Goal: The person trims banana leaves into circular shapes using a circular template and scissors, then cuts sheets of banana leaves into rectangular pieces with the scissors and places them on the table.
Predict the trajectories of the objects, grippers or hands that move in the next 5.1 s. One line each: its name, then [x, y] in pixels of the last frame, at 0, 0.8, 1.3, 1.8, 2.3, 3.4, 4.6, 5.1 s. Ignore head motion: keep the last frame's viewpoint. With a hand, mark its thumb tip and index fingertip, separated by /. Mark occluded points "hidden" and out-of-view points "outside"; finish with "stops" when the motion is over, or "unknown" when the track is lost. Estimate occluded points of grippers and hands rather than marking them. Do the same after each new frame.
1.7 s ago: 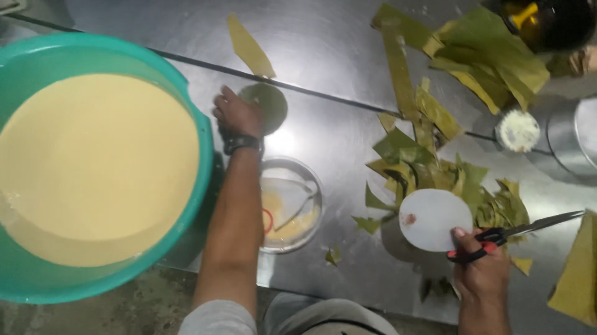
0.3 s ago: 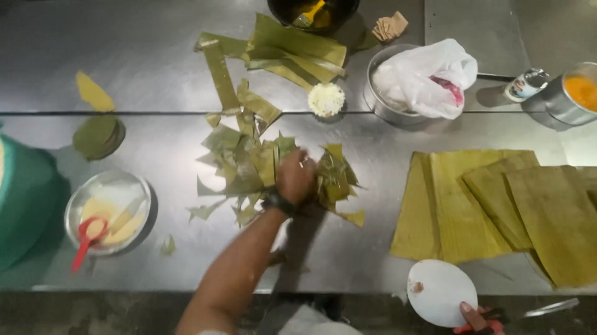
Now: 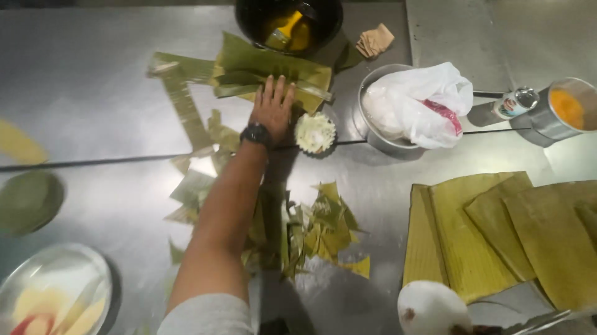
red and black scissors: [518, 329] [471, 302] [426, 202] [483, 268] [484, 304] [477, 321] outside outside
white circular template: [433, 310] [409, 293] [382, 194] [424, 257] [419, 286] [415, 303] [574, 262] [574, 262]
pile of banana leaf scraps: [275, 219] [265, 220] [266, 243] [266, 243] [264, 200] [249, 171] [382, 285] [382, 285]
long banana leaf sheet: [471, 237] [471, 237] [471, 237] [471, 237] [471, 237] [471, 237] [427, 267] [414, 277]
left hand: [287, 111]/[291, 83] [260, 160]/[242, 131] outside/[255, 309] [217, 318]/[138, 305] [288, 232]/[237, 178] [274, 231]/[229, 188] [365, 333]/outside outside
right hand: [468, 298]/[475, 300] [432, 282]/[442, 278] [404, 200]/[416, 193] [452, 266]/[455, 260] [454, 305]/[454, 305] [445, 315]/[447, 321] outside outside

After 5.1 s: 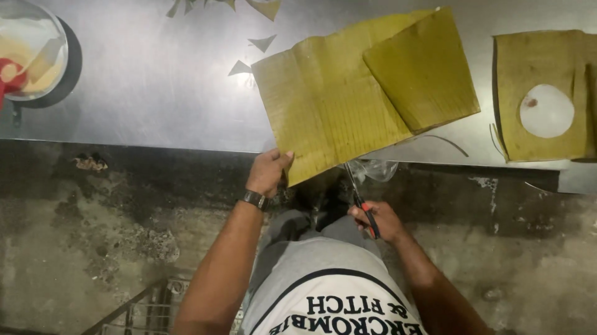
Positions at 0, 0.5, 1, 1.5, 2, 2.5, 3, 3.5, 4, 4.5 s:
red and black scissors: [358, 199] [353, 203] [354, 201] [386, 205] [380, 98] [434, 97] outside [424, 104] [373, 105] [361, 112]
long banana leaf sheet: [364, 93] [367, 90] [365, 90] [368, 87] [410, 67] [406, 56] [455, 53] [459, 69] [426, 67] [417, 65]
rectangular banana leaf piece: hidden hidden hidden hidden [175, 106] [326, 92] [325, 98] [324, 107] [328, 101] [325, 100]
left hand: [290, 152]/[295, 151] [292, 154]/[296, 155] [292, 153]/[296, 154] [288, 145]/[289, 150] [137, 125]/[140, 120] [315, 108]/[331, 100] [319, 126]/[315, 123] [328, 134]/[303, 114] [281, 155]/[300, 164] [324, 156]/[327, 155]
right hand: [353, 211]/[354, 218] [344, 212]/[346, 220] [345, 210]/[347, 218] [371, 214]/[378, 212] [363, 115]/[367, 117] [418, 115]/[448, 80] outside [405, 121]/[412, 115] [363, 120]/[374, 117] [354, 126]/[366, 114]

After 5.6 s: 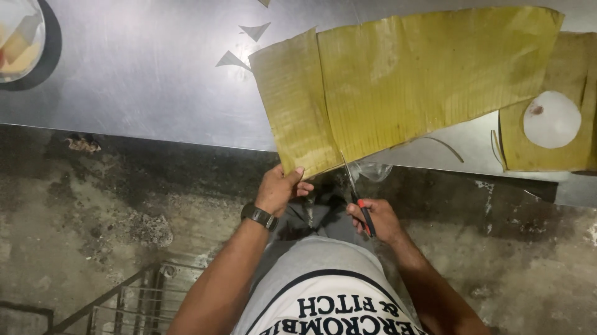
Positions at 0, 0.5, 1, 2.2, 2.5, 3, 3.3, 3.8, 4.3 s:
red and black scissors: [357, 197] [397, 148] [388, 91] [400, 196] [386, 191] [380, 188] [395, 206] [365, 107] [407, 74]
long banana leaf sheet: [410, 82] [419, 82] [385, 62] [388, 77] [394, 84] [390, 86] [387, 88] [412, 76] [423, 66]
rectangular banana leaf piece: [294, 104] [292, 103] [70, 2] [114, 74] stops
rectangular banana leaf piece: hidden hidden outside [144, 56] stops
rectangular banana leaf piece: hidden hidden hidden hidden hidden hidden hidden [289, 91] [324, 13]
left hand: [300, 167]/[304, 167] [295, 163]/[297, 155] [40, 62]/[29, 15] [321, 157]/[321, 156] [316, 162]/[323, 159] [312, 163]/[322, 162] [306, 161]/[314, 159] [253, 121]/[261, 122] [308, 73]/[312, 72]
right hand: [350, 206]/[351, 216] [376, 169]/[379, 160] [370, 107]/[368, 114] [398, 213]/[396, 210] [387, 208]/[386, 211] [374, 200]/[378, 208] [391, 217]/[399, 224] [353, 122]/[358, 126] [392, 91]/[382, 98]

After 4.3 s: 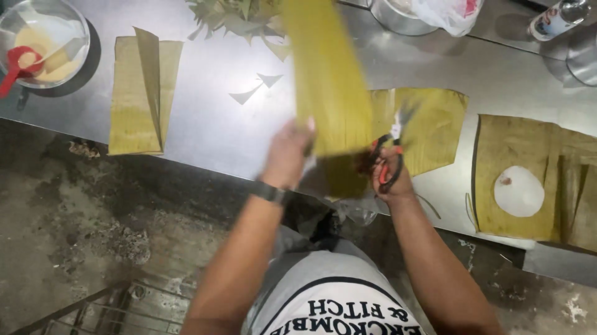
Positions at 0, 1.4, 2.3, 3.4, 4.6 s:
red and black scissors: [395, 136] [393, 141] [145, 89] [191, 70] [312, 71]
long banana leaf sheet: [406, 135] [386, 131] [382, 126] stops
rectangular banana leaf piece: [328, 79] [113, 74] [97, 91] [152, 89] [147, 93]
left hand: [308, 125]/[313, 123] [99, 120]/[99, 110] [117, 129]/[115, 118] [129, 134]/[125, 131] [122, 140]/[113, 138]
right hand: [381, 148]/[371, 153] [375, 147]/[374, 156] [134, 101]/[139, 103] [177, 85]/[182, 84] [290, 87]/[292, 86]

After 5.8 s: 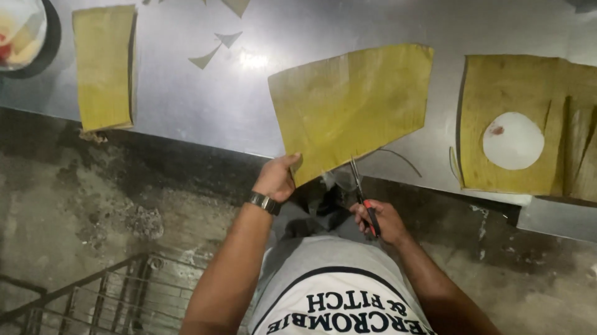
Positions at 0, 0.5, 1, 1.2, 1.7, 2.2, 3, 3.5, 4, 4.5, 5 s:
red and black scissors: [362, 197] [359, 201] [372, 134] [361, 117] [393, 92] [390, 109] [380, 99] [373, 199] [365, 188] [387, 112] [377, 103]
long banana leaf sheet: [350, 107] [351, 109] [326, 112] [355, 107] [351, 111] [384, 98] [387, 85] [358, 102] [359, 105] [371, 100] [355, 125]
rectangular banana leaf piece: hidden hidden hidden [280, 111] [227, 29] [347, 121] [344, 108] [318, 112] [317, 115] [328, 116] outside
left hand: [297, 154]/[302, 152] [297, 154]/[304, 154] [279, 155]/[282, 156] [255, 140]/[259, 142] [274, 95]/[284, 90] [319, 160]/[311, 172] [333, 164]/[338, 170] [310, 171]/[313, 178] [311, 173]/[313, 181] [305, 167]/[307, 167] [14, 8]/outside
right hand: [361, 207]/[354, 211] [353, 212]/[352, 219] [355, 152]/[360, 151] [347, 124]/[348, 131] [390, 103]/[364, 112] [368, 135]/[377, 129] [363, 119]/[374, 116] [377, 210]/[369, 214] [362, 198]/[361, 207] [377, 126]/[369, 131] [365, 118]/[364, 120]

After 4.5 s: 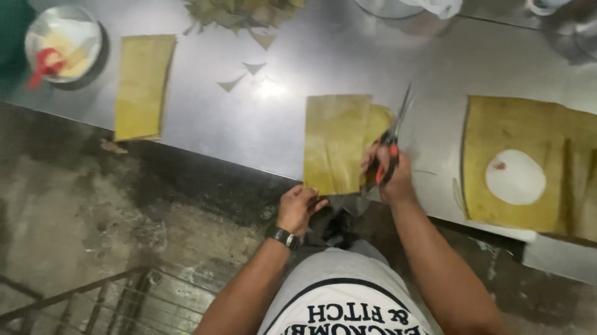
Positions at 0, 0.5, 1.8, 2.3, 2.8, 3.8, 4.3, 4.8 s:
red and black scissors: [391, 141] [382, 134] [539, 172] [511, 173] [531, 151] [373, 246] [346, 227] [348, 224]
white circular template: [515, 177] [515, 177] [512, 172] [510, 174] [528, 170] [561, 178] stops
long banana leaf sheet: [376, 130] [363, 154] hidden hidden hidden hidden hidden hidden
rectangular banana leaf piece: [336, 143] [136, 3] [216, 99] stops
speckled banana leaf sheet: [515, 164] [515, 164] [515, 164] [526, 152] [532, 141] [383, 118] stops
left hand: [312, 188]/[314, 189] [91, 39]/[93, 29] [327, 171]/[336, 165] [467, 174]/[454, 169] [481, 158]/[486, 157] [318, 194]/[312, 191] [312, 198]/[310, 199] [315, 207]/[312, 207]
right hand: [381, 154]/[374, 159] [370, 147]/[369, 149] [504, 176]/[542, 179] [494, 186]/[532, 172] [519, 174]/[543, 150] [372, 263]/[369, 251] [341, 235]/[341, 235] [344, 233]/[346, 238]

